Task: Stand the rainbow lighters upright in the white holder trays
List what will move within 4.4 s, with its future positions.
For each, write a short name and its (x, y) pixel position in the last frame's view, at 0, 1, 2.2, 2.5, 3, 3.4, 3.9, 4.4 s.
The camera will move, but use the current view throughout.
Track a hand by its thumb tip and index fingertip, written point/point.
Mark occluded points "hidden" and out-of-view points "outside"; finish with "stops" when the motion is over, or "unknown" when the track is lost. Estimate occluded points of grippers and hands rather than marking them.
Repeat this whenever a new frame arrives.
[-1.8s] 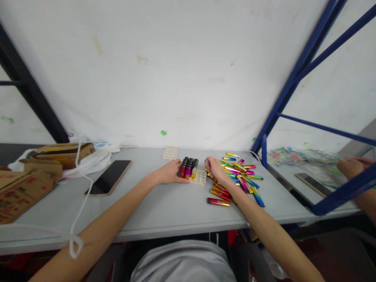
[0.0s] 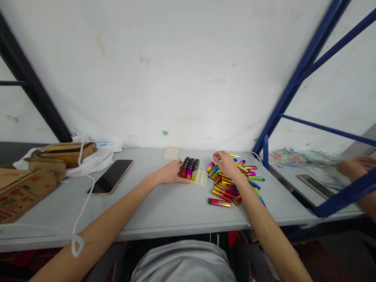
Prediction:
green and gold lighter: (218, 158) (211, 158) (210, 162) (209, 160) (202, 165) stops
right hand: (214, 158)/(213, 158) (206, 158)/(210, 162) (209, 154)/(211, 167) (209, 152)/(203, 160) (202, 160)/(203, 159) (202, 166)/(201, 165) (208, 163)/(211, 162) (206, 160)/(207, 153)

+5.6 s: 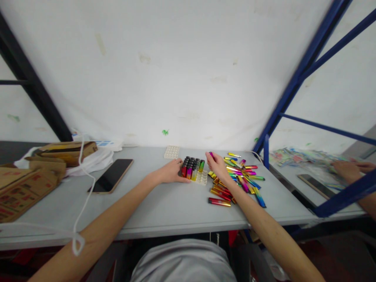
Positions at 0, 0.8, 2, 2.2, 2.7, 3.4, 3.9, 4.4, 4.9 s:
magenta and gold lighter: (212, 157) (212, 157) (202, 166) stops
red and gold lighter: (219, 202) (219, 202) (219, 202) (219, 202) (219, 201) (211, 165) (216, 154) (214, 158) (213, 157)
right hand: (206, 153)/(208, 163) (205, 154)/(207, 161) (197, 169)/(206, 175) (203, 164)/(208, 172) (213, 200)/(210, 195) (207, 167)/(208, 166) (213, 146)/(217, 158) (207, 155)/(213, 164) (205, 154)/(210, 164)

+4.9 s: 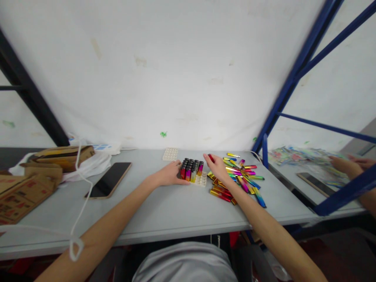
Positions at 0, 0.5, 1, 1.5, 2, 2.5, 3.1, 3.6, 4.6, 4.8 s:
blue and gold lighter: (211, 171) (211, 171) (211, 171) (211, 171) (211, 171) (214, 170) (207, 168) (210, 162) (213, 160) (213, 159)
red and gold lighter: (211, 158) (206, 165) (201, 168) (201, 169) stops
right hand: (204, 155)/(209, 165) (201, 160)/(209, 169) (197, 171)/(204, 176) (196, 173)/(204, 177) (211, 161)/(212, 163) (208, 173)/(211, 165) (207, 167)/(204, 158) (206, 157)/(204, 159) (208, 158)/(212, 166) (205, 156)/(210, 164)

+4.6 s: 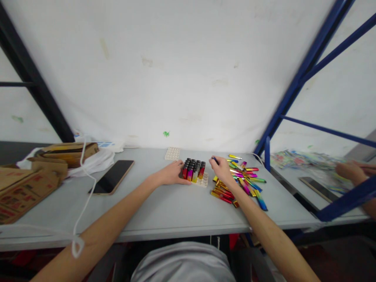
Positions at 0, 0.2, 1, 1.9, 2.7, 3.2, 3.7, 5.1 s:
blue and gold lighter: (216, 161) (215, 160) (204, 170) (203, 172) (201, 175) stops
green and gold lighter: hidden hidden hidden hidden hidden (230, 164) (230, 163) (215, 161)
right hand: (210, 159)/(214, 167) (208, 157)/(212, 165) (200, 173)/(201, 171) (200, 175)/(205, 174) (215, 156)/(217, 163) (234, 159)/(232, 157) (230, 165)/(230, 164) (208, 157)/(214, 167)

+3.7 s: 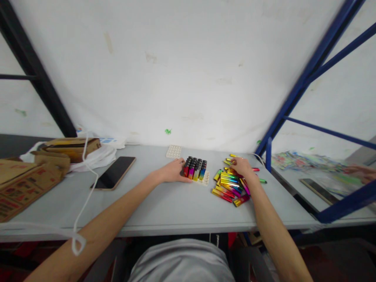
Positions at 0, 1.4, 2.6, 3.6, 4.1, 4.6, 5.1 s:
green and gold lighter: (230, 163) (217, 160) (207, 169) (203, 174) stops
right hand: (231, 165)/(230, 163) (209, 155)/(215, 166) (202, 167)/(203, 167) (200, 174)/(205, 170) (200, 174)/(205, 169) (200, 174)/(200, 166) (225, 150)/(220, 152)

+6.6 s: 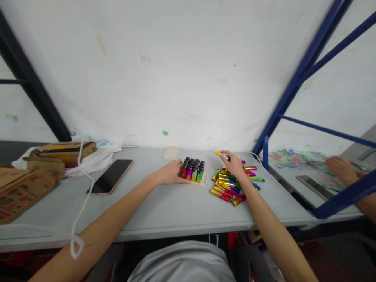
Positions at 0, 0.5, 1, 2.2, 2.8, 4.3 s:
gold lighter: (222, 154) (217, 162) (218, 161) (206, 165) stops
right hand: (220, 155)/(220, 154) (216, 153)/(212, 158) (212, 157)/(220, 168) (206, 160)/(210, 167) (206, 161)/(210, 167) (232, 164)/(228, 157)

